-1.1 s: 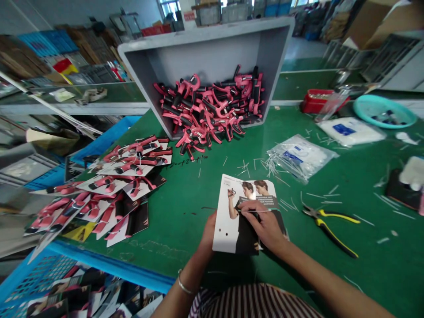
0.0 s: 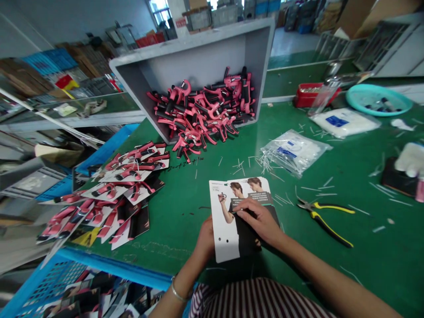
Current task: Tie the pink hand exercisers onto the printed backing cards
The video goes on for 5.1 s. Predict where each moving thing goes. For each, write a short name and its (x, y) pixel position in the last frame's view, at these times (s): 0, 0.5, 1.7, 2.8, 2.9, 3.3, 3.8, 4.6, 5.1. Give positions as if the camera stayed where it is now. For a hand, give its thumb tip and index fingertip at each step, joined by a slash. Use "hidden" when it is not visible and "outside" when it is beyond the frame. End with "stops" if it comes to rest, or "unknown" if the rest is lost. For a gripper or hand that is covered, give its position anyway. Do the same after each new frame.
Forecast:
printed backing card: (234, 221) (233, 222) (239, 205) (251, 222) (252, 223) (258, 229) (249, 234) (249, 236) (247, 237)
white zip tie: (241, 211) (236, 213) hidden (252, 233) (252, 233) hidden hidden hidden hidden
white zip tie: hidden hidden (263, 153) (248, 211) (247, 204) (250, 193) (237, 201) (235, 204) (233, 216)
left hand: (226, 229)/(228, 227) (227, 230)/(229, 228) (223, 215)/(223, 205) (227, 208)/(232, 203) (230, 207)/(234, 202) (228, 209)/(234, 203) (218, 226)/(221, 224) (226, 222)/(232, 218) (217, 215)/(221, 210)
right hand: (241, 212)/(235, 212) (240, 213)/(233, 214) (266, 154)/(262, 156) (250, 208)/(240, 206) (245, 207)/(240, 208) (246, 202)/(245, 203) (239, 205)/(239, 207) (237, 206)/(233, 209) (233, 221)/(234, 221)

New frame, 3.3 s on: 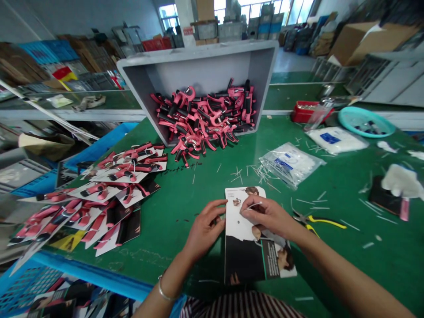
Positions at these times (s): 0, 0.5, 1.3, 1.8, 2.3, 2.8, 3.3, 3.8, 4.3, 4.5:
printed backing card: (257, 242) (247, 247) (247, 249) (246, 251) (241, 222) (236, 221) (246, 228) stops
pink hand exerciser: hidden hidden hidden hidden (173, 154) (179, 146) (222, 207) (249, 230) (254, 226) (254, 223)
white zip tie: (252, 206) (239, 212) (236, 215) (233, 228) (230, 234) (234, 239) (237, 245) hidden hidden hidden
left hand: (226, 219)/(233, 212) (216, 236)/(219, 234) (223, 232)/(230, 228) (215, 224)/(220, 219) (224, 227)/(222, 220) (232, 244)/(226, 226) (216, 208)/(215, 189) (235, 214)/(241, 210) (250, 210)/(247, 213) (246, 217)/(249, 212)
right hand: (246, 213)/(244, 214) (239, 216)/(238, 218) (236, 217)/(232, 219) (231, 232)/(232, 232) (234, 176)/(229, 176) (178, 162)/(180, 158) (257, 208)/(249, 213) (267, 238)/(263, 234) (250, 222)/(251, 227) (250, 220)/(248, 224)

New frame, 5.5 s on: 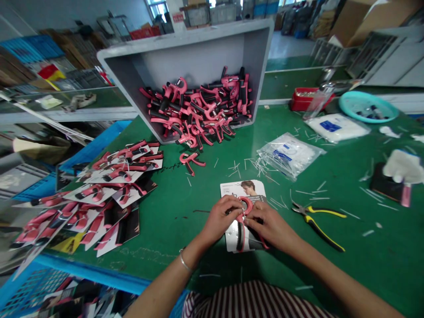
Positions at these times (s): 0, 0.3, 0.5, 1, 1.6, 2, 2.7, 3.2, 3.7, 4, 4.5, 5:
printed backing card: (244, 223) (244, 223) (244, 223) (244, 223) (244, 223) (244, 223) (244, 223) (244, 223) (239, 220) (232, 222) (236, 218) (235, 218)
pink hand exerciser: (246, 219) (244, 219) (243, 219) (241, 217) (235, 223) (235, 220) (237, 217) (237, 218) (236, 220) (229, 225) (235, 226) (234, 226)
yellow and black cutting pliers: (315, 218) (315, 218) (315, 218) (315, 218) (315, 218) (315, 218) (315, 218) (315, 218) (315, 218) (312, 218) (271, 254) (265, 246)
left hand: (242, 211)/(246, 210) (244, 212)/(246, 213) (242, 210)/(243, 211) (249, 245)/(250, 245) (228, 238)/(229, 236) (232, 232)/(235, 234) (233, 234)/(237, 238) (235, 240)/(234, 246) (218, 230)/(220, 223) (216, 228)/(214, 215) (227, 227)/(223, 216) (228, 230)/(224, 216)
right hand: (245, 219)/(245, 225) (244, 216)/(245, 222) (244, 215)/(244, 220) (245, 211)/(246, 214) (241, 240)/(237, 241) (241, 233)/(242, 236) (240, 233)/(240, 237) (237, 237)/(239, 242) (261, 233)/(259, 234) (319, 231)/(316, 211) (278, 261)/(263, 256) (265, 247)/(257, 252)

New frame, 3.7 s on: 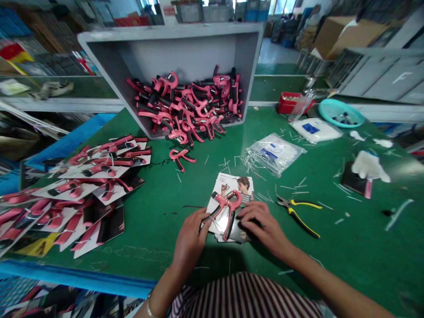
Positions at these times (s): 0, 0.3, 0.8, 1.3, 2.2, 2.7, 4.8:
printed backing card: (229, 212) (222, 214) (226, 210) (225, 210) (218, 196) (220, 198) hidden
pink hand exerciser: (227, 209) (221, 214) (226, 214) (226, 213) (217, 195) (218, 196) hidden
yellow and black cutting pliers: (296, 210) (295, 210) (258, 239) (253, 233) (229, 248) (227, 244) (304, 213)
left hand: (209, 222)/(211, 216) (207, 220)/(205, 208) (217, 218)/(214, 209) (219, 220)/(215, 208) (207, 205)/(208, 198) (205, 205)/(207, 199) unknown
right hand: (249, 222)/(247, 224) (301, 221)/(299, 204) (264, 246)/(251, 243) (253, 234)/(246, 240) (234, 252)/(214, 255) (225, 245)/(221, 257) (268, 166)/(270, 165)

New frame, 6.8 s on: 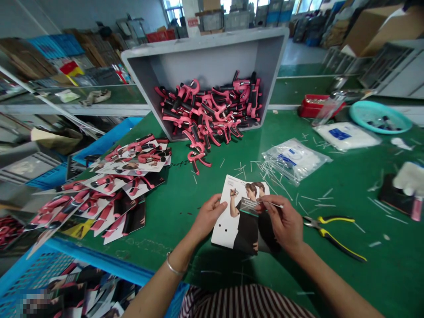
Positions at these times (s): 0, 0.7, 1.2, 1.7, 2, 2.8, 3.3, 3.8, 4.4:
printed backing card: (237, 215) (241, 223) (244, 229) (241, 232) (241, 233) (242, 234) (244, 227) (240, 216) (253, 227)
white zip tie: (270, 204) (255, 215) (250, 217) (246, 220) (246, 221) (244, 225) (245, 220) (241, 218) (246, 226)
white zip tie: hidden hidden hidden hidden hidden hidden hidden (287, 194) (297, 191)
left hand: (229, 204)/(230, 199) (232, 226)/(234, 214) (231, 245)/(242, 238) (236, 234)/(241, 234) (234, 238)/(241, 238) (236, 233)/(238, 238) (229, 218)/(230, 213) (236, 215)/(231, 204) (229, 215)/(229, 208)
right hand: (268, 206)/(264, 200) (252, 216)/(248, 215) (254, 214)/(249, 213) (252, 217)/(248, 216) (251, 220)/(247, 219) (254, 224)/(247, 226) (248, 221)/(248, 225) (287, 195)/(289, 196) (297, 190)/(290, 185)

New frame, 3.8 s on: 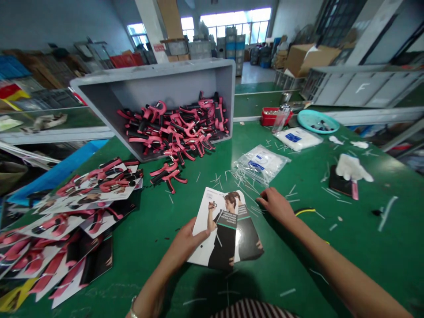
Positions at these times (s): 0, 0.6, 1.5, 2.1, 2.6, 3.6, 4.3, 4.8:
printed backing card: (215, 230) (228, 239) (229, 245) (235, 246) (236, 251) (235, 263) (231, 231) (232, 234)
pink hand exerciser: (172, 178) (172, 178) (172, 178) (172, 178) (172, 178) (172, 178) (171, 178) (191, 192)
pink hand exerciser: (164, 170) (164, 170) (164, 170) (164, 170) (164, 170) (164, 170) (164, 170) (168, 193)
white zip tie: (218, 231) (210, 242) hidden hidden hidden hidden (217, 237) (216, 240)
white zip tie: (259, 198) (267, 194) (232, 217) (228, 214) (228, 220) (226, 241) (236, 247) (239, 251)
left hand: (211, 230)/(208, 219) (203, 232)/(205, 224) (209, 225)/(214, 221) (208, 233)/(208, 234) (203, 249)/(210, 246) (202, 238)/(207, 233) (215, 254)/(211, 239) (176, 228)/(166, 211)
right hand: (259, 198)/(261, 199) (262, 194)/(257, 190) (228, 218)/(220, 215) (223, 215)/(220, 219) (223, 222)/(219, 225) (216, 249)/(216, 247) (173, 189)/(174, 185) (195, 192)/(194, 204)

